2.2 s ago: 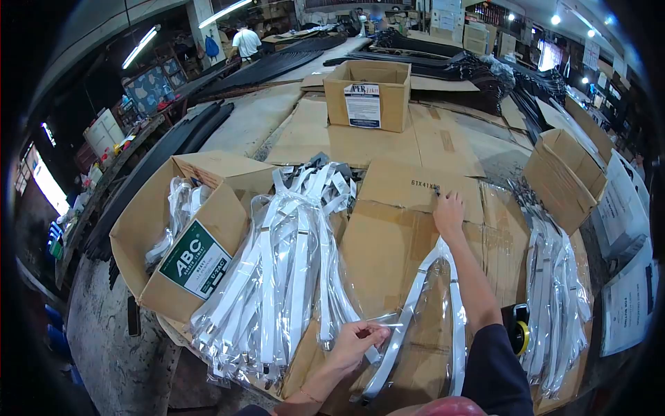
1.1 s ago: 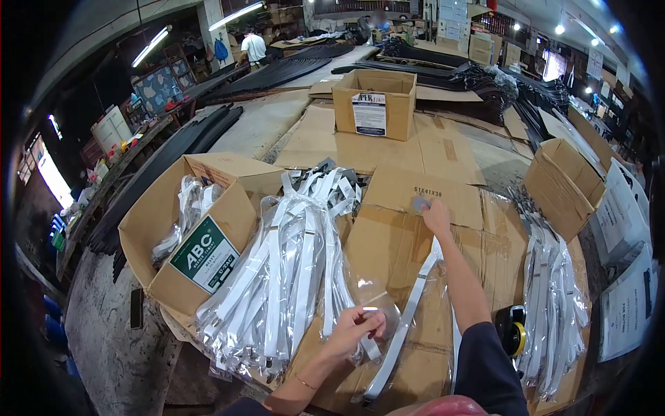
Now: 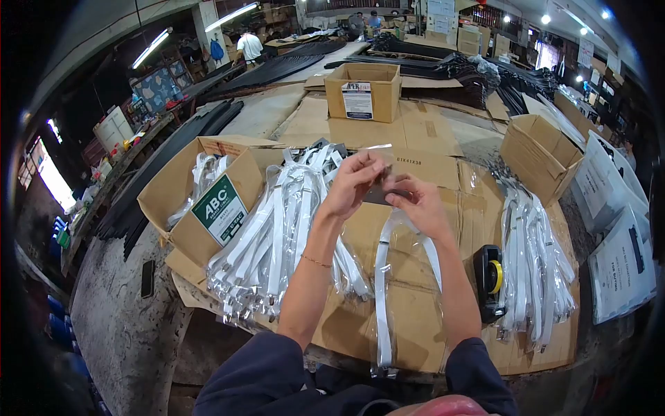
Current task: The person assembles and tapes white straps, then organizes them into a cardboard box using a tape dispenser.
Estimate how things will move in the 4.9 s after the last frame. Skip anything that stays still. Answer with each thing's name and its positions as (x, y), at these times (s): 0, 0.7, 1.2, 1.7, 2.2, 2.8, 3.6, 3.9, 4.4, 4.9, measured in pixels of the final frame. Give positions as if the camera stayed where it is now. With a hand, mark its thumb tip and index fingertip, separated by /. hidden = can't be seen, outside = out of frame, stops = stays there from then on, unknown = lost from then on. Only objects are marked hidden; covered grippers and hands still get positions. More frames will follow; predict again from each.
white suspenders with gray tag and black hook: (398, 216) (397, 236) (404, 236) (406, 240) (414, 244) (418, 251) (408, 252) (408, 248) (407, 240) (396, 231)
clear plastic sleeve: (376, 161) (358, 137) (367, 143) (371, 145) (384, 147) (368, 165) (368, 209) (360, 198) (368, 185) (356, 188)
left hand: (377, 162)/(378, 169) (345, 145)/(360, 149) (359, 146)/(365, 151) (366, 154)/(373, 158) (377, 159)/(382, 162) (375, 165)/(375, 167) (383, 211)/(381, 209) (386, 210)/(381, 199) (387, 195)/(385, 192) (371, 187)/(371, 185)
right hand: (388, 199)/(385, 190) (424, 196)/(414, 196) (416, 203)/(426, 201) (413, 202)/(416, 187) (414, 208)/(417, 196) (427, 227)/(426, 221) (421, 242)/(424, 238) (421, 231)/(424, 228) (420, 228)/(425, 223) (413, 225)/(417, 221)

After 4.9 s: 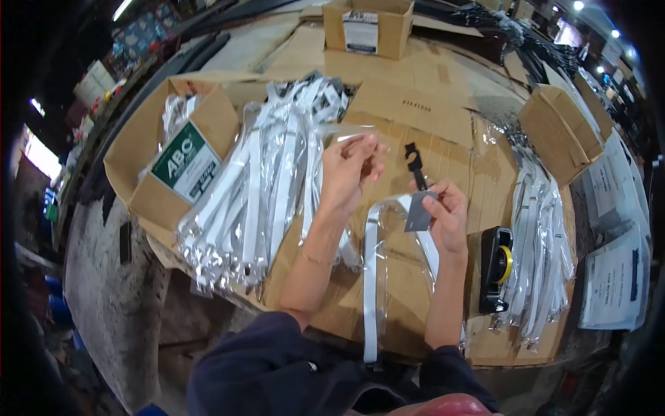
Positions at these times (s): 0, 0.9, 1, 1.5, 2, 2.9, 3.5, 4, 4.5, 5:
white suspenders with gray tag and black hook: (402, 204) (400, 201) (403, 197) (407, 199) (410, 205) (406, 202) (399, 194) (410, 197) (421, 197) (427, 203)
clear plastic sleeve: (353, 140) (379, 154) (383, 153) (387, 162) (398, 175) (404, 174) (386, 143) (383, 146) (381, 148) (360, 114)
left hand: (374, 141)/(374, 139) (403, 167)/(401, 165) (406, 164)/(406, 164) (404, 170)/(403, 166) (417, 185)/(408, 186) (416, 180)/(404, 194) (411, 174)/(387, 186) (350, 155)/(343, 160) (375, 139)/(388, 129) (348, 123)/(351, 120)
right hand: (425, 199)/(430, 195) (432, 191)/(436, 189) (437, 190)/(440, 189) (438, 192)/(443, 187) (431, 195)/(438, 190) (427, 191)/(435, 186) (428, 188)/(436, 185) (454, 185)/(461, 181) stops

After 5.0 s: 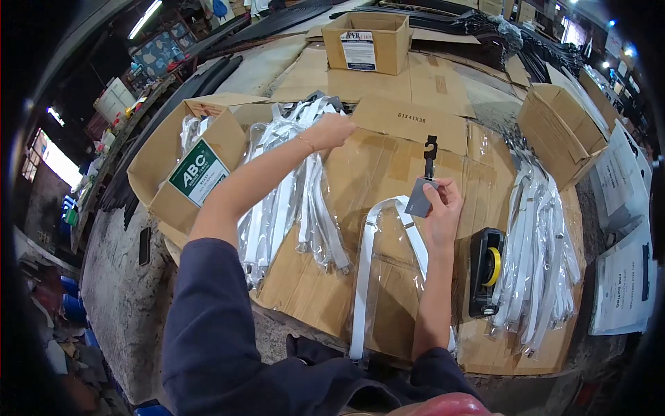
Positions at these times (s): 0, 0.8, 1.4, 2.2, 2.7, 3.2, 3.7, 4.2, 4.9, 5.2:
white suspenders with gray tag and black hook: (401, 204) (378, 219) (363, 204) (368, 200) (369, 199) (370, 196) (373, 198) (376, 198) (381, 197) (381, 195)
clear plastic sleeve: (350, 129) (351, 181) (345, 154) (353, 156) (352, 157) (372, 159) (364, 163) (367, 162) (365, 150) (371, 152)
left hand: (339, 138)/(342, 135) (340, 182)/(340, 183) (343, 154)/(344, 148) (357, 160)/(354, 151) (357, 159)/(353, 152) (375, 178)/(375, 166) (367, 171)/(372, 166) (373, 173)/(376, 169) (377, 172)/(377, 170) (376, 168)/(378, 165)
right hand: (428, 185)/(435, 183) (398, 198)/(406, 194) (376, 206)/(382, 201) (384, 203)/(391, 199) (384, 202)/(390, 198) (385, 192)/(390, 187) (386, 195)/(392, 185) (390, 193)/(396, 185) (399, 188)/(401, 190) (395, 189)/(399, 184)

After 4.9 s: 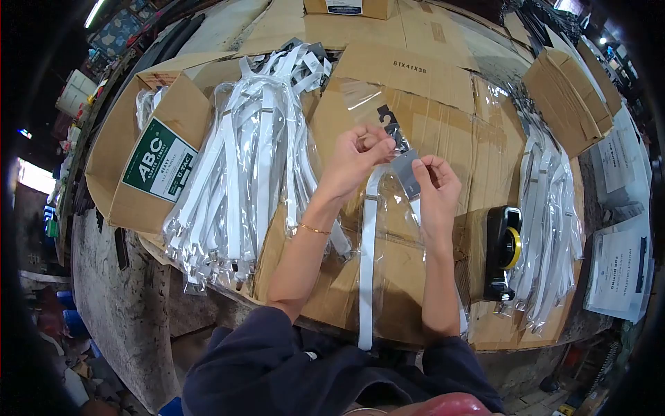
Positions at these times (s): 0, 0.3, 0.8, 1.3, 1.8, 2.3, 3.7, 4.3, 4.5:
white suspenders with gray tag and black hook: (393, 173) (394, 171) (394, 173) (394, 173) (390, 167) (390, 164) (402, 176) (388, 177) (366, 168)
clear plastic sleeve: (369, 111) (378, 113) (382, 121) (382, 111) (356, 110) (347, 115) (386, 120) (353, 95) (320, 93)
left hand: (388, 142)/(387, 138) (387, 137)/(388, 132) (394, 143)/(396, 135) (398, 148)/(395, 146) (388, 137)/(386, 140) (379, 129)/(380, 134) (408, 149)/(409, 152) (385, 141)/(391, 137) (348, 123)/(358, 118)
right hand: (416, 163)/(417, 164) (413, 165)/(417, 158) (415, 166)/(415, 149) (419, 163)/(419, 160) (409, 163)/(413, 158) (411, 164)/(410, 165) (430, 165)/(432, 171) (391, 148)/(400, 132) (374, 161)/(380, 142)

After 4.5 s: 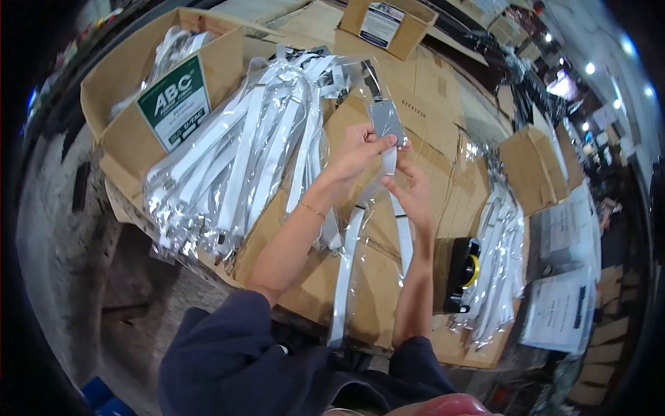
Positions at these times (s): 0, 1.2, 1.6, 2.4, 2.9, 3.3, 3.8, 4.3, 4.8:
white suspenders with gray tag and black hook: (387, 177) (389, 170) (397, 171) (430, 183) (432, 193) (436, 197) (437, 196) (436, 196) (443, 207)
clear plastic sleeve: (380, 106) (383, 143) (393, 151) (429, 164) (433, 176) (436, 179) (437, 179) (438, 181) (443, 187)
piece of clear tape: hidden hidden hidden hidden hidden hidden (466, 309) (467, 317) (474, 282)
left hand: (395, 137)/(400, 136) (393, 156)/(383, 159) (401, 168)/(393, 170) (426, 177)/(425, 181) (427, 189)/(424, 191) (432, 191)/(427, 191) (433, 192)/(429, 191) (431, 193)/(427, 191) (441, 204)/(437, 201)
right hand: (389, 174)/(398, 160) (400, 176)/(399, 168) (407, 166)/(403, 164) (441, 179)/(433, 176) (464, 228)/(467, 223) (469, 299)/(464, 301) (470, 309)/(470, 304) (460, 321)/(466, 311) (470, 288)/(479, 277)

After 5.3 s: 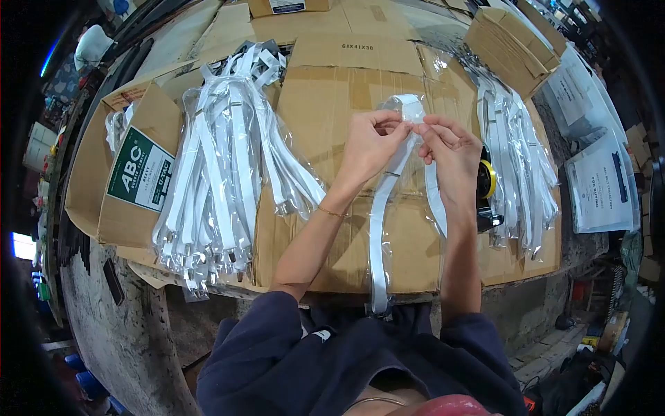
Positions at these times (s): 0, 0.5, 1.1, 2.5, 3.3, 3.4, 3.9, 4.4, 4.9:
white suspenders with gray tag and black hook: (414, 130) (413, 133) (415, 136) (425, 150) (424, 188) (431, 190) (463, 63) (459, 107) (445, 138)
clear plastic sleeve: (406, 105) (409, 106) (412, 105) (414, 114) (361, 107) (369, 87) hidden (450, 161) (443, 101)
left hand: (410, 125)/(407, 125) (411, 126)/(406, 126) (413, 127)/(410, 125) (419, 144)/(417, 135) (418, 149)/(416, 118) (413, 118)/(397, 82) unknown
right hand: (423, 128)/(425, 122) (424, 131)/(424, 120) (425, 136)/(424, 123) (423, 121)/(420, 117) (438, 109)/(438, 92) (450, 98)/(443, 85) (479, 62)/(448, 56) (480, 93)/(450, 92) (465, 116)/(442, 121)

